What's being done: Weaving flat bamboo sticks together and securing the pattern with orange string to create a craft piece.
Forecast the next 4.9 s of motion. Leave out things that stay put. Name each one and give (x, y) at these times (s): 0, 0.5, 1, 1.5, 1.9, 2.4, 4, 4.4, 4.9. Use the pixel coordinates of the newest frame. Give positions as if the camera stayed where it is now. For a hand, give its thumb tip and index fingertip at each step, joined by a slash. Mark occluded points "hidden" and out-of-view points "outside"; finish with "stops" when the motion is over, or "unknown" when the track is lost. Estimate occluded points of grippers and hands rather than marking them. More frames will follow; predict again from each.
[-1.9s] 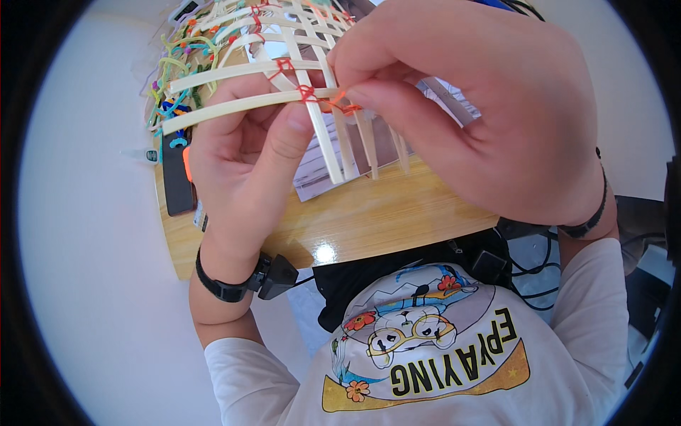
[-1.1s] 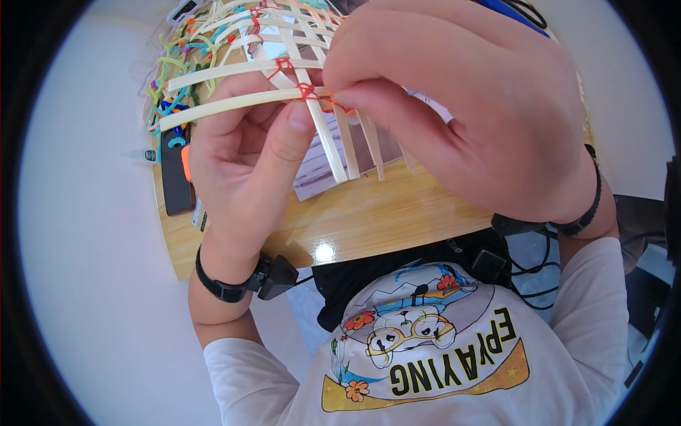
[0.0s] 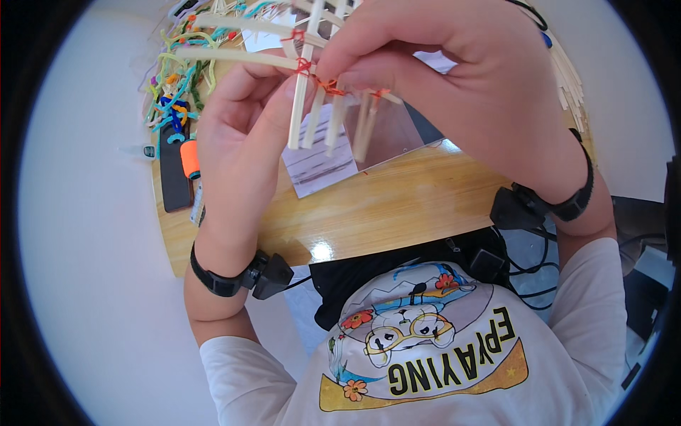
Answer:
woven bamboo lattice: (325, 37) (335, 59) (334, 64) (334, 53) (321, 31) (311, 32) (355, 144) (351, 136) (355, 149)
orange string: (331, 85) (346, 69) (434, 93) (429, 120) (430, 105) (331, 46) (356, 120) (365, 117) (455, 66)
left hand: (291, 85)/(295, 59) (277, 71)/(294, 53) (234, 51)/(281, 46) (274, 62)/(281, 45) (251, 58)/(262, 40) (243, 53)/(248, 31) (328, 106)/(320, 89) (325, 97)/(313, 84) (332, 106)/(320, 106)
right hand: (354, 64)/(328, 38) (381, 15)/(337, 5) (522, 63)/(507, 62) (515, 118)/(509, 128) (492, 255)/(489, 266) (522, 214)/(515, 226) (406, 46)/(369, 53) (395, 76)/(365, 73) unknown

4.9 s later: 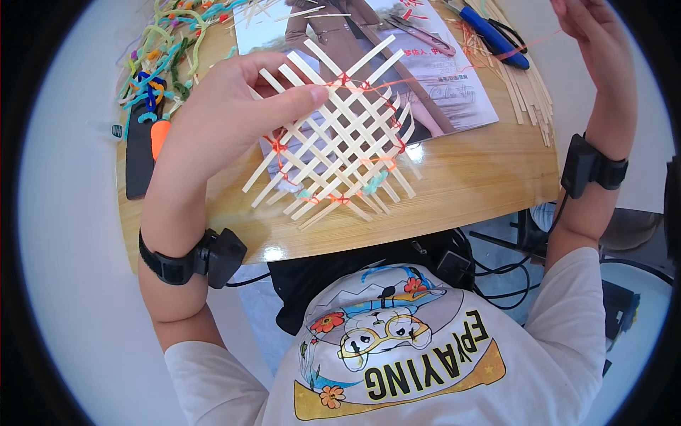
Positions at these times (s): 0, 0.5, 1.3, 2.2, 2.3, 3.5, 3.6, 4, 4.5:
woven bamboo lattice: (340, 141) (343, 144) (338, 90) (359, 99) (360, 99) (307, 63) (302, 61) (347, 94) (358, 110)
orange string: (442, 73) (414, 53) (335, 28) (346, 55) (347, 54) outside outside (329, 14) (366, 29)
pink-handled thread snips: (421, 35) (421, 35) (421, 35) (421, 35) (421, 35) (421, 35) (421, 35) (415, 30) outside
left hand: (325, 93)/(308, 95) (327, 94)/(315, 99) (316, 57)/(301, 41) (337, 87)/(324, 50) (337, 87)/(325, 50) (242, 31)/(240, 28) (236, 30)/(236, 30) (289, 56)/(293, 55) (324, 67)/(329, 70)
right hand: outside outside (385, 64)/(368, 31) (371, 65)/(362, 23) (371, 65)/(362, 23) outside (462, 2)/outside (427, 42)/(418, 28) outside

